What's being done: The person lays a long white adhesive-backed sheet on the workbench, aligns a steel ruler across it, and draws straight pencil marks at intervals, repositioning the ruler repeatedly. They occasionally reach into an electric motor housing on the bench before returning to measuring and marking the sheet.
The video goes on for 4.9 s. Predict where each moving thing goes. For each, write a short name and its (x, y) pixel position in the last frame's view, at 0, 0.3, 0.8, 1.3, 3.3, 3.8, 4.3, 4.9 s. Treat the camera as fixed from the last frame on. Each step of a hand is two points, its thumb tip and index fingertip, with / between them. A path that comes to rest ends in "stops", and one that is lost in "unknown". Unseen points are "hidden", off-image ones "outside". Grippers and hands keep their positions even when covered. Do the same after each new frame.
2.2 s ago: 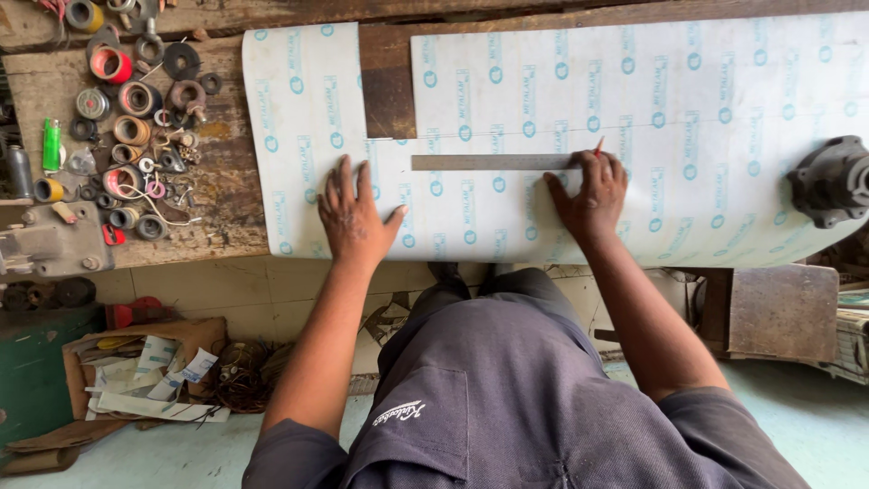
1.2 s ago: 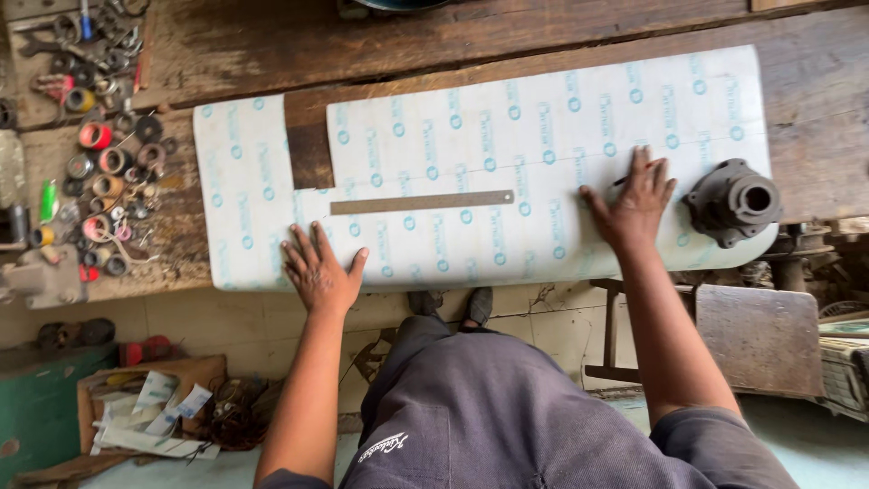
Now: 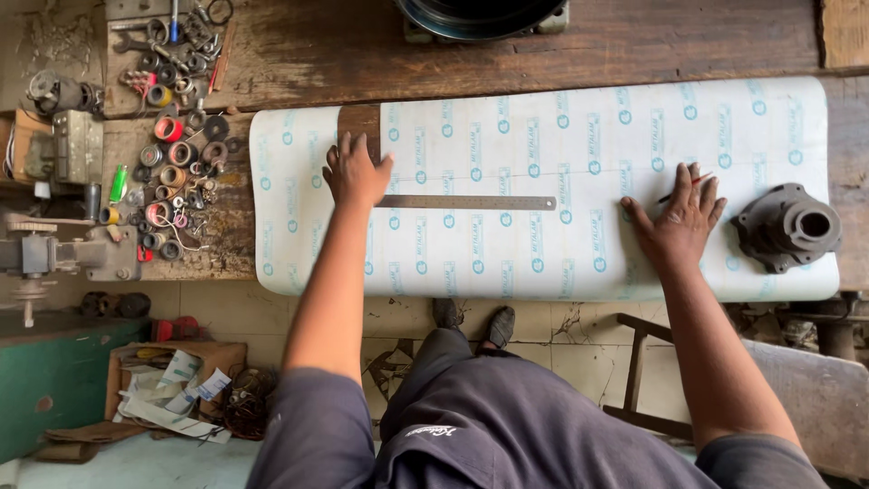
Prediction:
long white sheet with blue logos: (543, 194) (543, 194) (512, 199) (500, 200) (528, 200) (525, 180) (541, 188) (548, 178)
red pencil: (683, 189) (683, 193) (784, 158) (859, 113) hidden hidden hidden (529, 217)
left hand: (398, 155)/(364, 128) (414, 119)/(384, 101) (308, 117)/(255, 99) (252, 120)/(238, 105) (231, 127)/(226, 107) (228, 93)/(221, 71) (282, 101)/(256, 83) (335, 207)/(328, 189)
right hand: (620, 200)/(685, 158) (619, 197)/(687, 154) (713, 157)/(790, 124) (811, 101)/(860, 80) (820, 87)/(848, 85) unknown

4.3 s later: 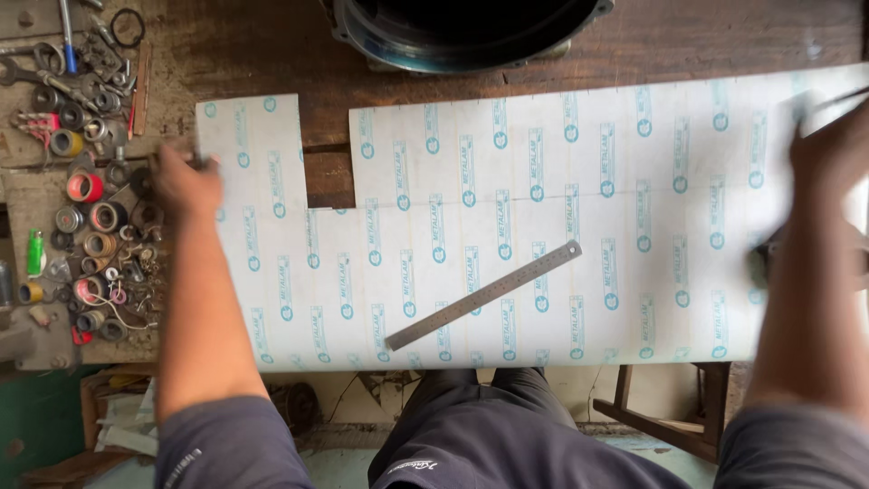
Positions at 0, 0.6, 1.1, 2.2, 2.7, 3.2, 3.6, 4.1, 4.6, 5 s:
long white sheet with blue logos: (536, 224) (517, 231) stops
steel ruler: (483, 296) (449, 319) (437, 332) (363, 334) (244, 331) (214, 294) (190, 283) (203, 271) (206, 279) (215, 339)
red pencil: hidden (525, 269) (504, 255) (460, 326) (370, 289) (360, 278) (372, 286) (375, 293) (379, 288) (363, 271)
left hand: (221, 143)/(184, 123) (301, 263)/(291, 244) (323, 288)/(311, 286) (299, 289)/(289, 268) (304, 316)/(278, 276) (289, 303)/(256, 263) (288, 310)/(255, 268) (290, 314)/(261, 272) (286, 310)/(258, 270) (280, 314)/(253, 283)

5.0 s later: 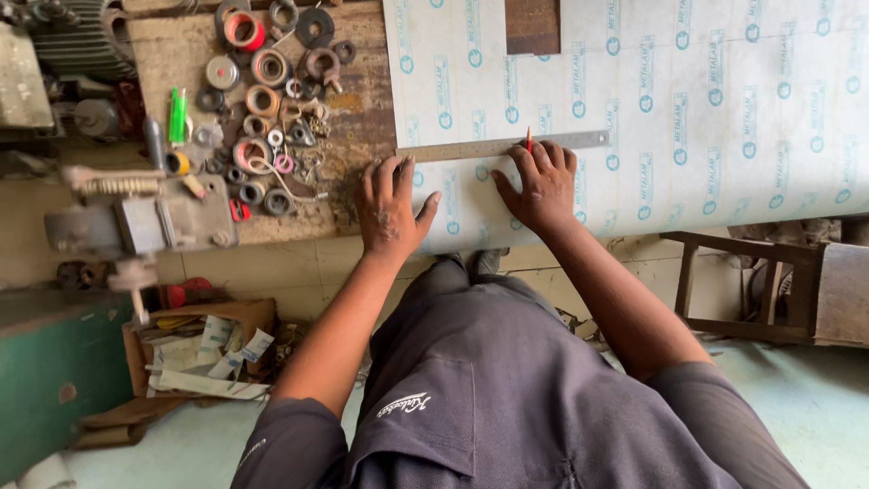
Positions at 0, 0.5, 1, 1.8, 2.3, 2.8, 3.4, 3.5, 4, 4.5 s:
steel ruler: (504, 147) (507, 159) (514, 171) stops
red pencil: (528, 141) (535, 166) (549, 183) (546, 184) (543, 184) (541, 182) (542, 189) (543, 188) (546, 187) (560, 164)
left hand: (436, 192)/(410, 158) (428, 214)/(409, 178) (435, 224)/(417, 185) (436, 230)/(420, 187) (436, 230)/(418, 186) (434, 228)/(415, 185) (434, 232)/(416, 189) stops
right hand: (497, 174)/(512, 148) (508, 190)/(515, 170) (521, 198)/(526, 182) (519, 199)/(524, 185) (516, 199)/(521, 184) (514, 196)/(519, 183) (516, 201)/(519, 188) (517, 202)/(520, 187) (522, 203)/(523, 189) (566, 156)/(555, 139)

